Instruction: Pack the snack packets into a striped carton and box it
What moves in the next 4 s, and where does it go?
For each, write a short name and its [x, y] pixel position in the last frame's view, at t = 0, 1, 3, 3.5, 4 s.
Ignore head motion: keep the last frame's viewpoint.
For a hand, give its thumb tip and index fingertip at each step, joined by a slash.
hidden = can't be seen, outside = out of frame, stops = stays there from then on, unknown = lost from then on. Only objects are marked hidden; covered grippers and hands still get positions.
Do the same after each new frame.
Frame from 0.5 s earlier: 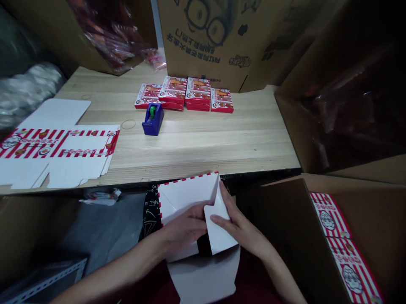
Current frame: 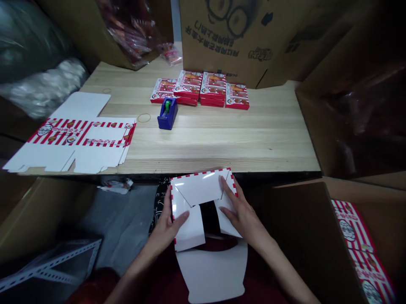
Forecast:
red and white striped carton: [206, 218] [212, 219] [244, 112] [250, 115] [274, 117]
left hand: [186, 206]/[169, 185] [182, 224]/[173, 189] [238, 239]/[213, 197] [196, 133]/[196, 120] [237, 134]/[235, 130]
right hand: [223, 204]/[224, 178] [260, 292]/[242, 223] [266, 175]/[278, 148] [275, 152]/[271, 148] [302, 135]/[306, 139]

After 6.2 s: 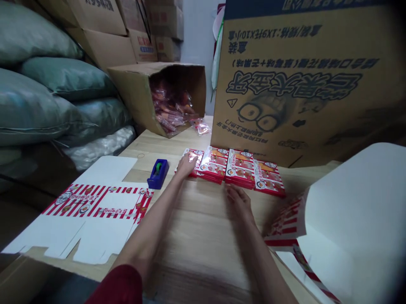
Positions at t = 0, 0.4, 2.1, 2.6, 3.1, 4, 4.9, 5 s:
stack of red snack packets: [209, 164] [208, 165] [213, 164] [215, 175] [216, 215] [222, 268] [230, 268] [226, 265]
left hand: [193, 157]/[186, 153] [191, 158]/[188, 162] [214, 147]/[214, 151] unknown
right hand: [230, 189]/[230, 188] [222, 171]/[219, 177] [217, 173]/[218, 178] [224, 179]/[226, 183] [234, 211]/[238, 203] [226, 295]/[271, 250] [225, 294]/[270, 250] [225, 298]/[271, 253]

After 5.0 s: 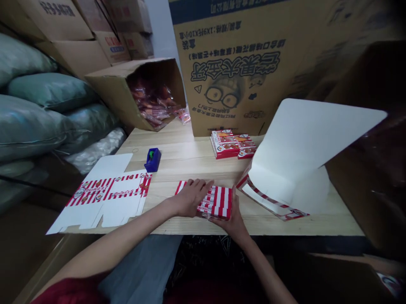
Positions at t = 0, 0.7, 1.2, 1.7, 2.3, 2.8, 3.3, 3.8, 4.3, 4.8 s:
stack of red snack packets: [208, 200] [361, 147] [288, 172] stops
stack of red snack packets: [225, 144] [225, 144] [225, 144] [225, 144] [225, 144] [224, 142] [227, 142] [221, 147] [200, 178] [204, 200]
left hand: [206, 214]/[216, 182] [309, 174]/[325, 111] [277, 183]/[300, 159] [278, 186]/[299, 160] [217, 140]/[214, 141] [220, 139]/[222, 143] [226, 138]/[227, 141] [220, 147]/[220, 148] [187, 189]/[189, 180] [171, 185]/[187, 181]
right hand: [209, 218]/[236, 187] [315, 190]/[330, 178] [319, 188]/[327, 178] [316, 193]/[323, 178] [256, 168]/[257, 154] [229, 147]/[235, 144] [232, 147]/[239, 146] [226, 151]/[245, 149] [207, 196]/[219, 177] [212, 213]/[224, 186]

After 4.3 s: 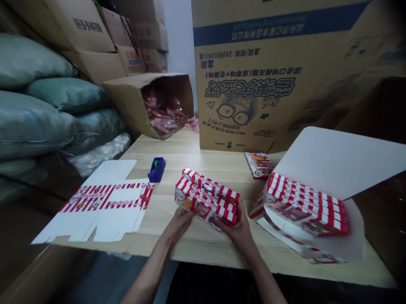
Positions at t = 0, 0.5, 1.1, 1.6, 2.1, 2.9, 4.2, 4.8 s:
red and white striped carton: [314, 215] [314, 215] [314, 215] [314, 215] [314, 215] [314, 215] [314, 215] [306, 197]
stack of red snack packets: [207, 197] [210, 223] [211, 217] [209, 216] [251, 188] [334, 210] [290, 208] [287, 210]
flat red snack packet: [259, 165] [259, 165] [259, 165] [259, 165] [259, 165] [259, 165] [262, 159] [217, 184]
left hand: [192, 208]/[194, 197] [174, 201]/[192, 197] [206, 236]/[222, 202] [210, 227]/[224, 206] [241, 205]/[232, 168] [318, 220]/[328, 192] [262, 159]/[263, 157] [225, 194]/[226, 179]
right hand: [214, 219]/[227, 198] [219, 240]/[233, 207] [214, 238]/[227, 213] [213, 238]/[227, 212] outside [353, 245]/[382, 235] [305, 217]/[299, 211] [304, 222]/[297, 215]

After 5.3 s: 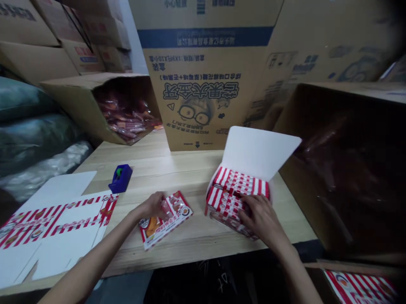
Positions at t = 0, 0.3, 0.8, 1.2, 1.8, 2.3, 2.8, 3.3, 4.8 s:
red and white striped carton: [240, 196] [220, 200] [218, 200] [218, 205] [216, 203] [218, 204] stops
stack of red snack packets: [230, 207] [212, 219] [210, 218] [207, 219] [208, 219] [211, 225] [216, 224] stops
flat red snack packet: [166, 219] [148, 235] [123, 192] [233, 180] [235, 196] [234, 201] [231, 199] [217, 201] hidden
left hand: [168, 220]/[164, 205] [153, 232]/[149, 216] [128, 186]/[124, 186] [225, 182]/[221, 169] [226, 195]/[224, 195] [226, 202]/[232, 199] [227, 179]/[228, 165] [215, 194]/[218, 182] [239, 209]/[234, 190]
right hand: [243, 208]/[241, 200] [228, 219]/[224, 214] [229, 221]/[223, 213] [229, 222]/[222, 209] [232, 228]/[228, 214] [237, 232]/[228, 223] [261, 196]/[249, 187] [220, 193]/[217, 184] [256, 206]/[251, 187]

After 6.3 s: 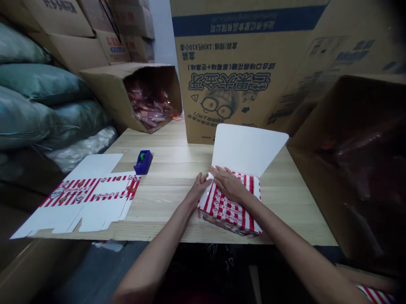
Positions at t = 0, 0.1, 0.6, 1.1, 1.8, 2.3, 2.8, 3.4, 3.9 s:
red and white striped carton: [233, 196] [234, 196] [232, 197] [230, 194] [231, 192] [233, 194] [231, 192] [231, 205] [230, 206]
left hand: [212, 178]/[200, 172] [210, 184]/[199, 177] [204, 205]/[198, 190] [193, 194]/[189, 184] [213, 181]/[216, 167] [250, 197]/[264, 193] [217, 168]/[218, 162] [215, 170]/[217, 173] [221, 171]/[218, 168]
right hand: [214, 179]/[207, 170] [215, 180]/[208, 171] [215, 181]/[207, 172] [274, 189]/[268, 176] [252, 190]/[248, 177] [254, 231]/[247, 210] [258, 180]/[256, 168] [254, 179]/[250, 183] [244, 176]/[246, 175]

